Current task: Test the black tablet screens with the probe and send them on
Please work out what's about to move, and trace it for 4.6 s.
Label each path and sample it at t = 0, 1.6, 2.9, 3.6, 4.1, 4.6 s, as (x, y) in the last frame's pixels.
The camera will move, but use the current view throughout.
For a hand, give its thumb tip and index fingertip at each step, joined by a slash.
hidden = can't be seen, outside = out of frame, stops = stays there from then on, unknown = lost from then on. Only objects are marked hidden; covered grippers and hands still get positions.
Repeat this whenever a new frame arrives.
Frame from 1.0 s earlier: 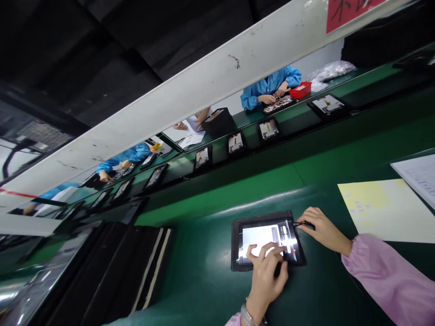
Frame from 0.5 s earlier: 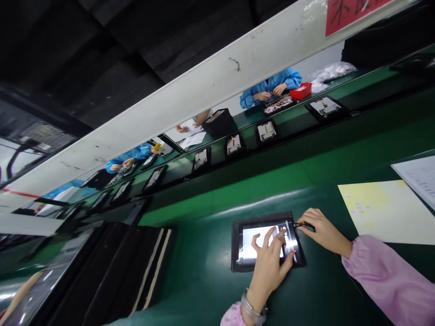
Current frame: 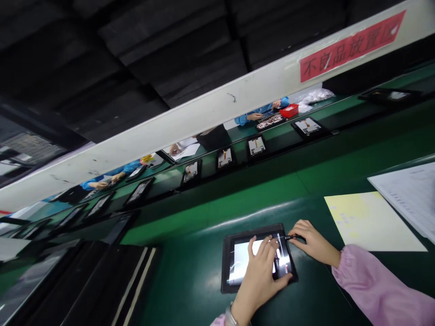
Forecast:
black tablet on foam pad: (258, 259) (261, 224) (317, 158) stops
small black probe plug: (297, 237) (311, 229) (285, 224) stops
left hand: (292, 276)/(283, 245) (257, 230)/(238, 212) (285, 227)/(284, 227) stops
right hand: (289, 238)/(289, 239) (307, 228)/(307, 233) (286, 227)/(286, 226) (285, 228)/(285, 231) (285, 230)/(286, 235) (289, 230)/(289, 232)

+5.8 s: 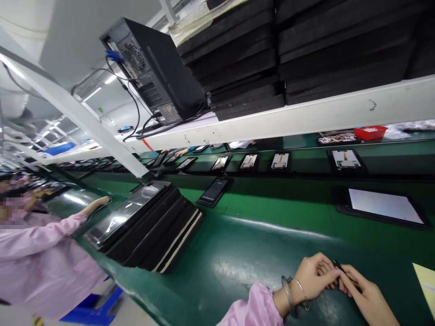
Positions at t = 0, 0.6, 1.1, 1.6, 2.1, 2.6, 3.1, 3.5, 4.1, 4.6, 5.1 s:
black tablet on foam pad: (215, 190) (215, 190) (215, 190) (215, 190) (215, 190) (244, 185) (241, 187) (246, 192) outside (413, 310) (405, 305)
small black probe plug: (339, 267) (339, 268) (339, 267) (338, 266) (335, 265) (335, 264) (335, 264) (335, 261) (348, 284) (352, 289) (348, 286)
left hand: (343, 276)/(336, 273) (344, 277)/(336, 272) (343, 278)/(337, 272) (334, 265)/(327, 262) (231, 207)/(223, 205) (239, 199)/(232, 198) (232, 194)/(230, 194) (233, 191)/(231, 192) (255, 265)/(255, 252) (254, 261)/(256, 254) (256, 261)/(257, 253)

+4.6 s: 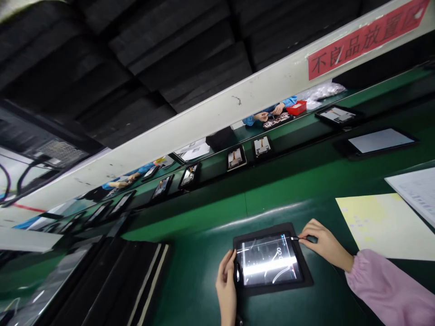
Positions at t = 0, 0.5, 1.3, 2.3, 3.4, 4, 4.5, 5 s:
small black probe plug: (307, 238) (303, 237) (304, 235) (304, 236) (305, 237) (305, 237) (303, 234) (320, 223)
left hand: (231, 262)/(234, 253) (231, 260)/(234, 252) (275, 270)/(282, 265) (277, 280)/(281, 279) (289, 268)/(288, 249) (290, 266)/(288, 248) (315, 289)/(296, 238) (311, 276)/(299, 242)
right hand: (299, 238)/(301, 242) (297, 236)/(294, 239) (301, 232)/(298, 233) (301, 237)/(301, 240) (301, 237)/(299, 239) (301, 237)/(299, 237) (301, 234)/(303, 240) (322, 226)/(326, 231)

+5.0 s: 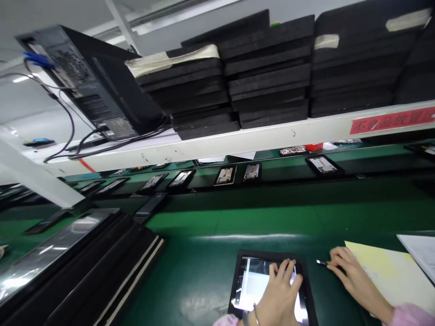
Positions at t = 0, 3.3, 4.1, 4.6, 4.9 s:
black tablet on foam pad: (271, 290) (326, 194) stops
black tablet on foam pad: (151, 207) (188, 208) (222, 257) (257, 307) (257, 306)
small black probe plug: (326, 264) hidden (305, 265) (298, 287) (298, 287)
left hand: (309, 324)/(300, 278) (209, 211)/(204, 209) unknown

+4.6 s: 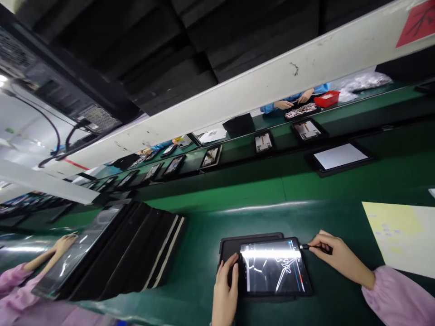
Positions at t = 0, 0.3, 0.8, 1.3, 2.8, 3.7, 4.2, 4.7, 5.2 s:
black tablet on foam pad: (272, 267) (272, 267) (272, 267) (283, 274) (296, 272) (299, 265) stops
small black probe plug: (311, 246) (312, 246) (310, 245) (319, 247) (340, 253) (339, 247) stops
left hand: (236, 268)/(237, 257) (236, 266)/(237, 256) (233, 261)/(230, 250) (232, 262)/(227, 249) (249, 260)/(248, 243) (337, 297)/(328, 278) (322, 292)/(322, 289) (324, 299)/(326, 291) (322, 282)/(319, 262)
right hand: (309, 247)/(311, 252) (310, 247)/(310, 251) (308, 245)/(301, 240) (316, 250)/(314, 251) (340, 256)/(334, 252) (336, 250)/(333, 253) stops

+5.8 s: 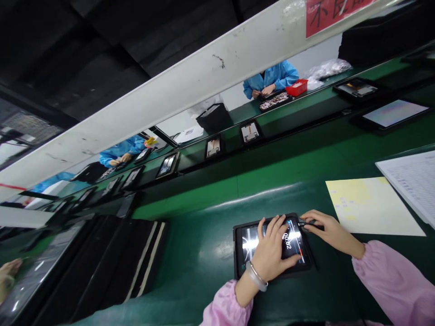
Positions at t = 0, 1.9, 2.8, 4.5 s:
black tablet on foam pad: (272, 246) (272, 203) (277, 160) (277, 160)
small black probe plug: (309, 223) (308, 226) (279, 214) hidden
left hand: (302, 260)/(290, 226) (259, 221)/(241, 201) (281, 225)/(280, 229) (230, 192)/(229, 189)
right hand: (304, 225)/(301, 223) (306, 228)/(305, 230) (278, 216)/(279, 220) unknown

